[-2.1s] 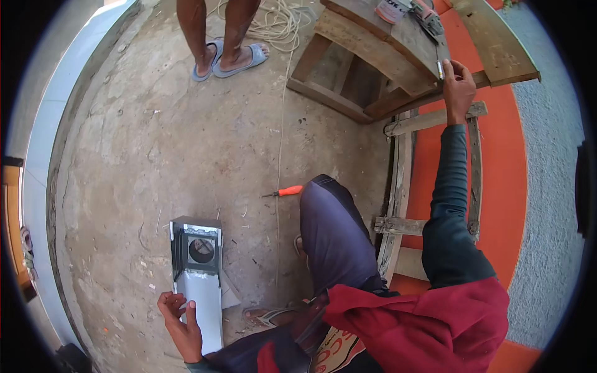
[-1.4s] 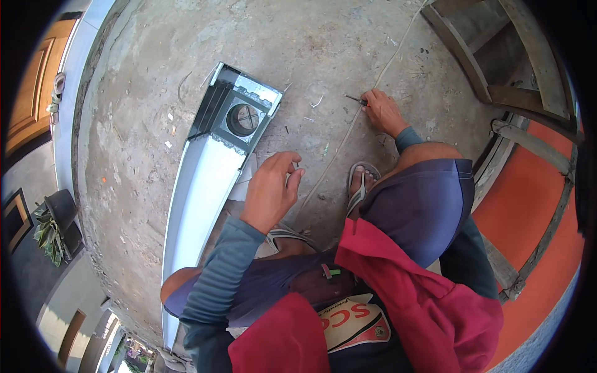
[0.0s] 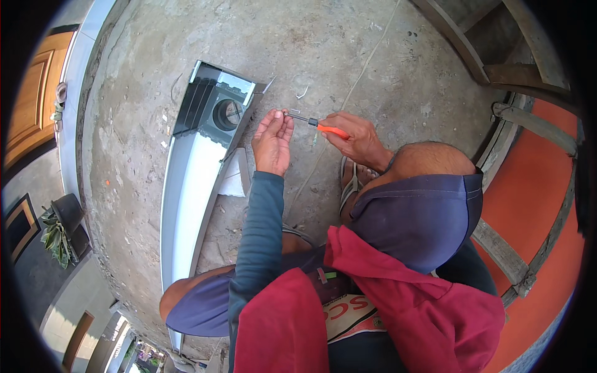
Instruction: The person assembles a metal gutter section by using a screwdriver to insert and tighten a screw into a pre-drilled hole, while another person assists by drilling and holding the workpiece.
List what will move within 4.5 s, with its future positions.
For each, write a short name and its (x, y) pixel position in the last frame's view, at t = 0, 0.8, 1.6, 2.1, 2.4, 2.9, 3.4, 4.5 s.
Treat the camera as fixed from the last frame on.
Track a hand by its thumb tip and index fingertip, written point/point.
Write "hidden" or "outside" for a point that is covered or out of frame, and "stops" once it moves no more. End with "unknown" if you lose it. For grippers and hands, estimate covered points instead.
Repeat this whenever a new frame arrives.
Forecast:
orange-handled screwdriver: (320, 126) (308, 121) (298, 120) (301, 118) (300, 116) (299, 118) (299, 117) (301, 112)
small dark screw: (285, 113) (265, 104) (258, 103) stops
left hand: (278, 113)/(275, 110) (282, 117)/(265, 111) (249, 104)/(242, 97) (251, 103)/(243, 95) stops
right hand: (327, 133)/(323, 123) (311, 133)/(308, 120) (302, 130)/(300, 118) (309, 130)/(311, 117) (307, 127)/(306, 117) (304, 122)/(307, 126) (304, 123)/(308, 124) (313, 122)/(312, 107)

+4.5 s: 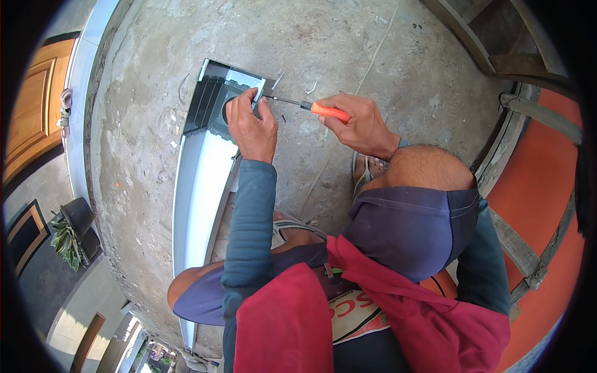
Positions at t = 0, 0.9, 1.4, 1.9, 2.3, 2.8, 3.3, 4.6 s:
right hand: (324, 117)/(323, 102) (322, 114)/(320, 102) (321, 121)/(315, 114) (317, 112)/(312, 113) (322, 112)/(320, 101) (320, 112)/(317, 102) (316, 114)/(313, 111) (314, 114)/(308, 106)

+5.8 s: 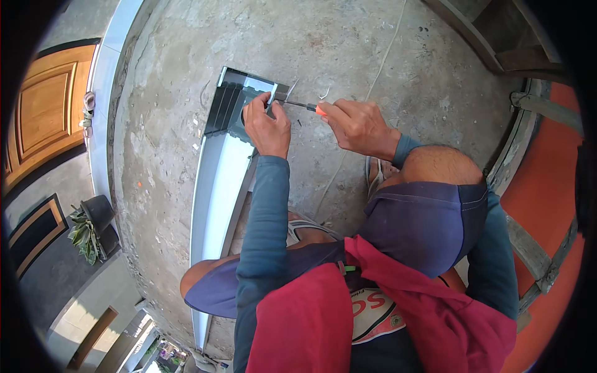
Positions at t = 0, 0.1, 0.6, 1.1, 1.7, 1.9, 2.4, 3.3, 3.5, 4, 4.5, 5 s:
right hand: (330, 115)/(326, 105) (326, 114)/(324, 107) (332, 113)/(327, 102) (324, 121)/(320, 111) (325, 115)/(321, 114) (333, 122)/(323, 108) (330, 120)/(326, 118) (334, 122)/(332, 112) (333, 117)/(333, 108) (330, 117)/(326, 114) (326, 122)/(323, 112) (335, 113)/(330, 103)

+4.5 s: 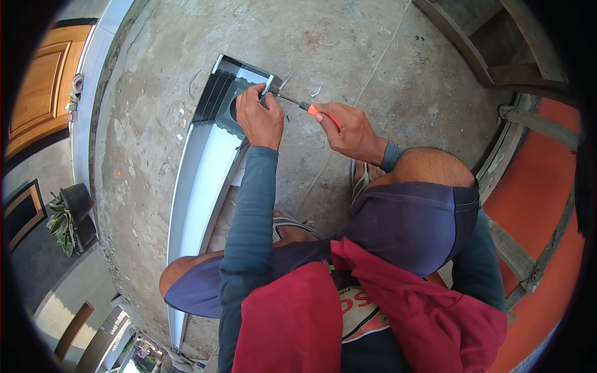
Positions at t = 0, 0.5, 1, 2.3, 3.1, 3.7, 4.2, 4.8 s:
right hand: (318, 119)/(316, 109) (328, 110)/(324, 100) (322, 115)/(319, 110) (321, 113)/(319, 108) (327, 108)/(325, 108) (321, 110)/(321, 115) (319, 110)/(319, 115) (317, 115)/(318, 111)

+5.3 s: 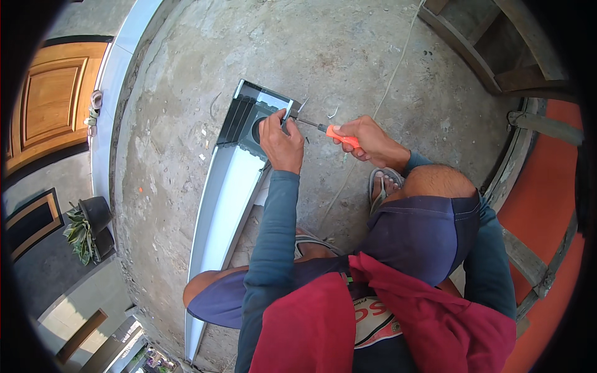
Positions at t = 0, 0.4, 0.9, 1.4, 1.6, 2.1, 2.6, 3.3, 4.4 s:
orange-handled screwdriver: (328, 130) (328, 131) (326, 131) (330, 131) (331, 134) (331, 135) (325, 130) (343, 121) (329, 130)
metal gutter section: (229, 183) (228, 183) (228, 183) (228, 184) (222, 189) (224, 196) (224, 192) (222, 186) (223, 182)
right hand: (337, 131)/(337, 142) (333, 134)/(334, 131) (331, 136)/(333, 130) (335, 134)/(333, 128) (334, 131)/(332, 137) (334, 132)/(326, 138) (327, 132)/(328, 142) (338, 131)/(331, 123) (343, 141)/(337, 131)

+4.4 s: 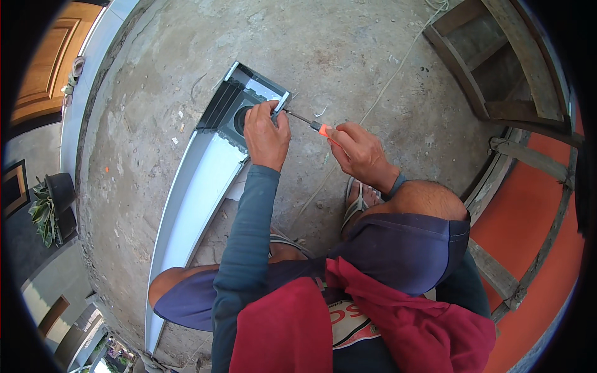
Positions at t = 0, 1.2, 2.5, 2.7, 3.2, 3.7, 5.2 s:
metal gutter section: (199, 171) (199, 176) (200, 176) (196, 178) stops
right hand: (333, 142)/(329, 131) (329, 131)/(325, 128) (331, 129)/(324, 130) (325, 129)/(322, 126) (329, 131)/(325, 124) (331, 133)/(327, 119) (323, 133)/(319, 130)

